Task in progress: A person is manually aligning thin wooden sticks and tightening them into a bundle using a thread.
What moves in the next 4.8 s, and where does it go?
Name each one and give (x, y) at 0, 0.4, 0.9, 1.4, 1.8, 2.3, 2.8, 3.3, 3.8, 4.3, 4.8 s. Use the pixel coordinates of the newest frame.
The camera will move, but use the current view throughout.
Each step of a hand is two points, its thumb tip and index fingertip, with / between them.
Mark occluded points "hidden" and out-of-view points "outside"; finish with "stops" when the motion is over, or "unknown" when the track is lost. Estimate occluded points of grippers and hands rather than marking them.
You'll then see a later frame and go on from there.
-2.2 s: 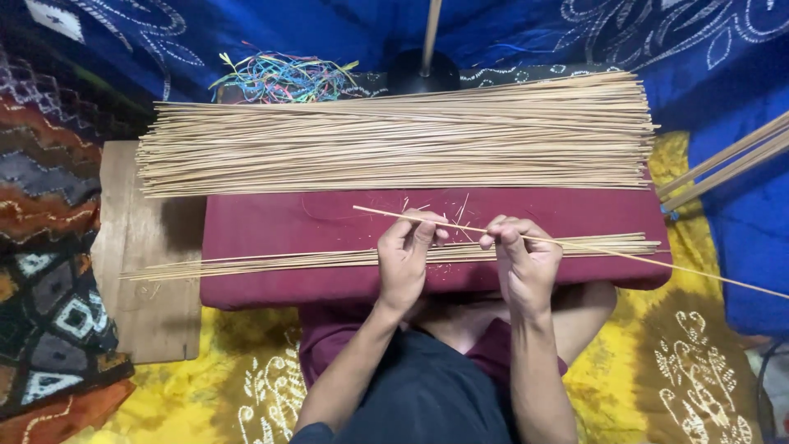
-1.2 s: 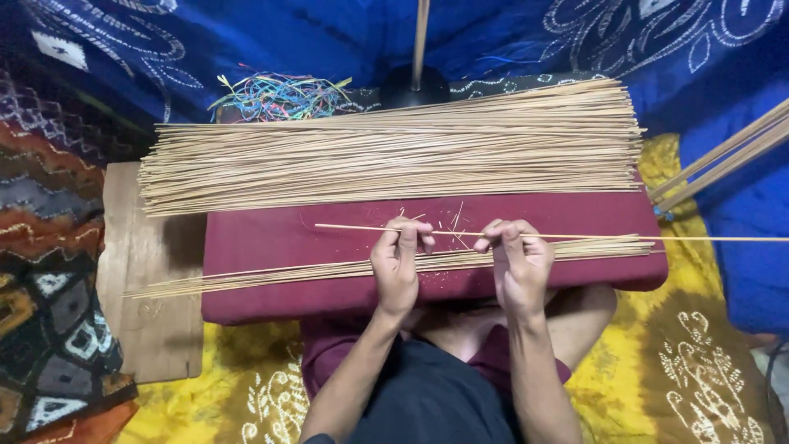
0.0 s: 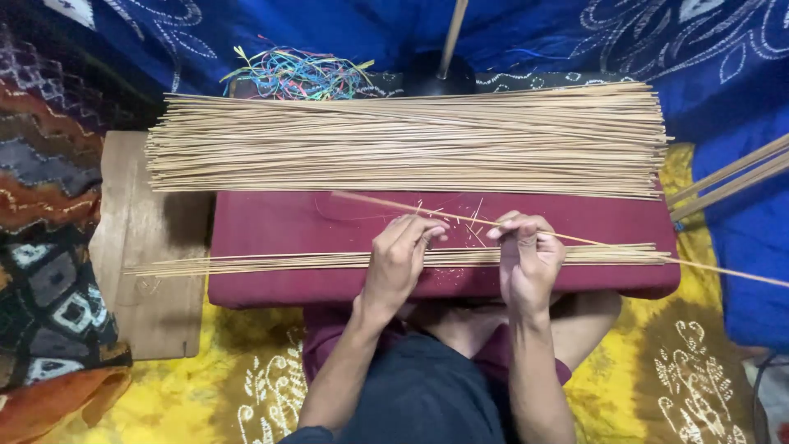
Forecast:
thin wooden stick: (688, 263) (681, 255) (663, 251) (596, 245) (551, 233) (561, 224) (466, 224) (437, 221) (435, 224) (409, 230) (395, 230)
left hand: (444, 228)/(447, 230) (446, 225)/(454, 221) (412, 213)/(432, 207) (418, 220)/(426, 212) (443, 227)/(443, 219) (419, 212)/(421, 204) (434, 218)/(428, 212) (432, 217)/(429, 211) (427, 216)/(442, 221) (445, 227)/(445, 226) (442, 225)/(432, 222)
right hand: (530, 222)/(504, 231) (524, 225)/(498, 234) (527, 226)/(502, 234) (514, 230)/(502, 233) (521, 225)/(506, 228) (563, 215)/(542, 222) (508, 219)/(490, 229) (501, 228)/(493, 233) (511, 233)/(502, 234) (516, 231)/(495, 236) (500, 231)/(483, 234)

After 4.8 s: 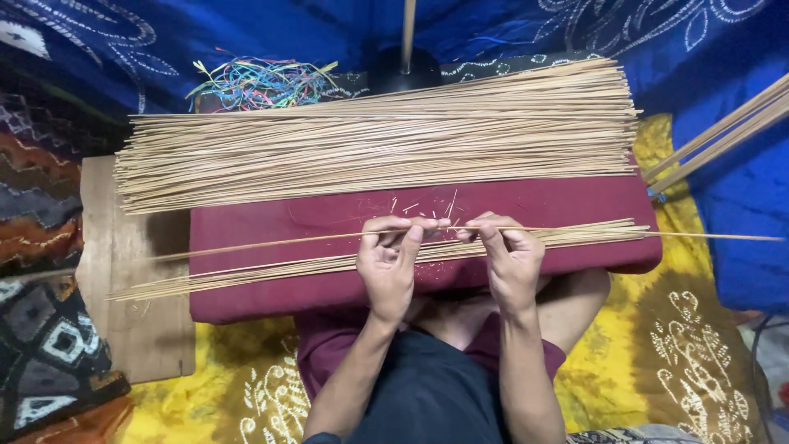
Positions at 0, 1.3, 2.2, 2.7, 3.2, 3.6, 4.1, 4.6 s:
thin wooden stick: (376, 232) (310, 221) (261, 234) (248, 221) (220, 233) (207, 238) (191, 246) (171, 240)
left hand: (421, 224)/(411, 221) (417, 222)/(405, 220) (426, 228)/(418, 229) (420, 224)/(417, 224) (416, 227)/(409, 230) (431, 231)/(426, 237) (414, 224)/(398, 224) (417, 218)/(400, 221)
right hand: (481, 224)/(466, 229) (462, 236)/(460, 233) (480, 231)/(471, 235) (490, 228)/(477, 232) (467, 242)/(463, 235) (497, 231)/(483, 237) (471, 226)/(473, 225) (484, 223)/(465, 225)

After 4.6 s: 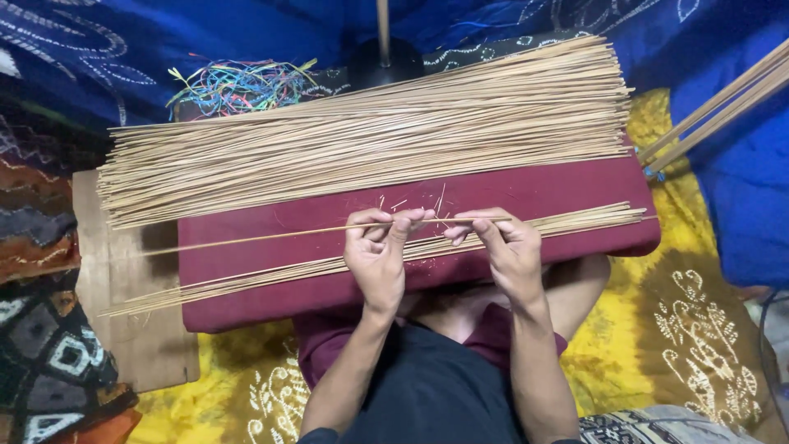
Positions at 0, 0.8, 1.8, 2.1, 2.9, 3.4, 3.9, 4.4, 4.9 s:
thin wooden stick: (150, 253) (144, 246) (131, 205) (164, 236) (354, 233) hidden hidden hidden hidden
left hand: (401, 216)/(385, 219) (390, 215)/(379, 221) (445, 231)/(426, 227) (376, 218)/(359, 216) (135, 293)/(85, 312) (384, 259)/(392, 257) (388, 255)/(391, 249) (390, 263)/(390, 243) (379, 265)/(376, 256)
right hand: (472, 217)/(453, 219) (472, 227)/(475, 223) (455, 233)/(456, 241) (519, 220)/(516, 227) (567, 224)/(572, 217) (532, 228)/(531, 225) (549, 225)/(545, 220) (508, 229)/(507, 216) (505, 254)/(512, 240)

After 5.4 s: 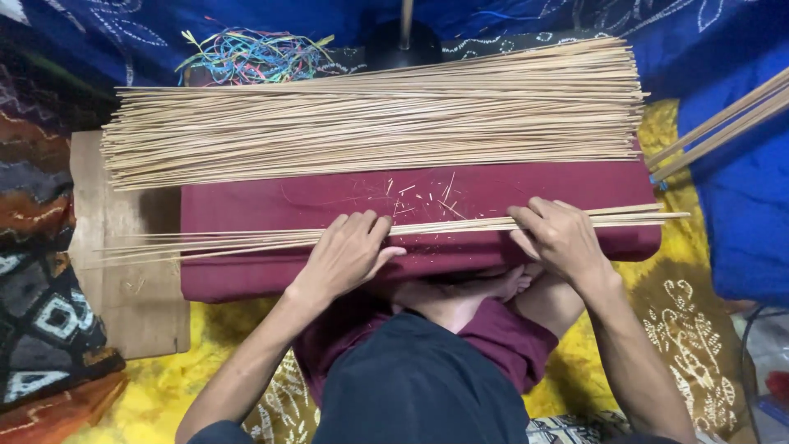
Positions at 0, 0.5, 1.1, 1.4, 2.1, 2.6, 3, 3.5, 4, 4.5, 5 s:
small bundle of wooden sticks: (385, 231) (386, 234) (391, 231) (388, 231) (352, 232) (313, 234) (308, 240) (301, 231) (305, 233) (328, 237) (332, 233)
left hand: (398, 249)/(383, 222) (456, 217)/(462, 220) (385, 178)/(386, 176) (470, 250)/(476, 210) (421, 230)/(408, 224) (436, 230)/(414, 219) (460, 238)/(447, 231) (457, 234)/(438, 228) (429, 235)/(411, 228) (435, 237)/(417, 226) (483, 218)/(485, 219)
right hand: (509, 228)/(519, 221) (498, 217)/(497, 212) (509, 225)/(510, 215) (503, 226)/(505, 216) (514, 223)/(545, 219) (612, 207)/(584, 204) (662, 195)/(550, 159) (655, 204)/(563, 156) (560, 206)/(578, 234) (542, 225)/(558, 227) (542, 229)/(552, 227)

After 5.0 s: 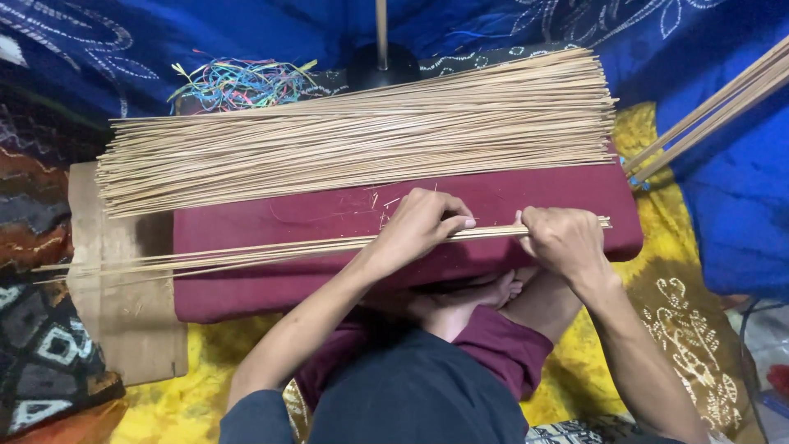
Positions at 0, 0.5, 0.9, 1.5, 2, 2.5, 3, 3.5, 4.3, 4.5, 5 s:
small bundle of wooden sticks: (323, 247) (327, 245) (327, 244) (329, 248) (331, 250) (337, 249) (338, 249) (339, 248) (329, 256) (350, 255) (379, 254)
left hand: (467, 224)/(469, 225) (468, 213)/(466, 199) (469, 223)/(466, 226) (463, 223)/(459, 228) (461, 229)/(454, 236) (428, 177)/(424, 184) (481, 233)/(484, 222) (464, 201)/(458, 200) (479, 248)/(462, 242) (423, 247)/(389, 250) (372, 254)/(350, 264)
right hand: (529, 233)/(539, 230) (531, 234)/(540, 231) (531, 235)/(539, 233) (532, 233)/(541, 234) (533, 234)/(541, 235) (532, 234)/(542, 237) (533, 234)/(541, 236) (535, 236)/(543, 237) (528, 240)/(545, 239) (569, 228)/(574, 222) (507, 244)/(533, 238)

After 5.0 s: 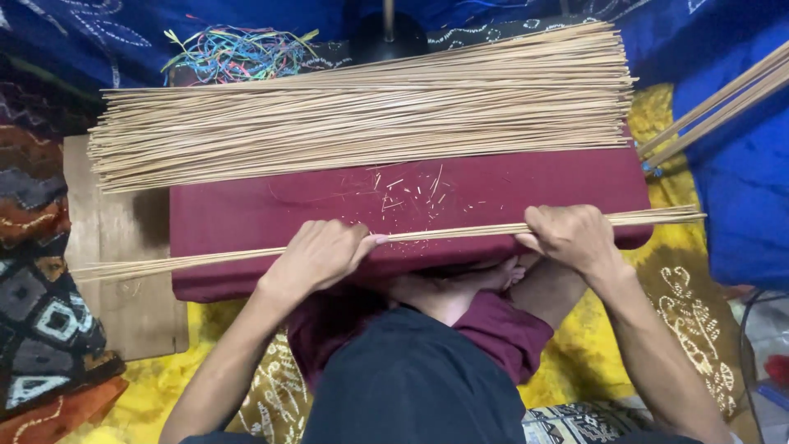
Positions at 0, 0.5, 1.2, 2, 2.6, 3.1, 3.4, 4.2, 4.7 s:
small bundle of wooden sticks: (385, 238) (360, 247) (355, 254) (351, 253) stops
thin wooden stick: hidden hidden hidden hidden hidden hidden (407, 133) (459, 122) (506, 177)
left hand: (378, 238)/(354, 248) (434, 259)/(419, 218) (400, 252)/(402, 240) (400, 248)/(398, 234) (343, 169)/(341, 155) (375, 180)/(370, 184) (349, 174)/(351, 166) (236, 141)/(268, 132) (295, 187)/(326, 184)
right hand: (517, 232)/(544, 227) (506, 240)/(532, 233) (521, 235)/(528, 222) (517, 240)/(525, 220) (470, 151)/(470, 140) (470, 132)/(471, 131) (485, 120)/(485, 114) (554, 105)/(562, 93) (557, 166)/(544, 173)

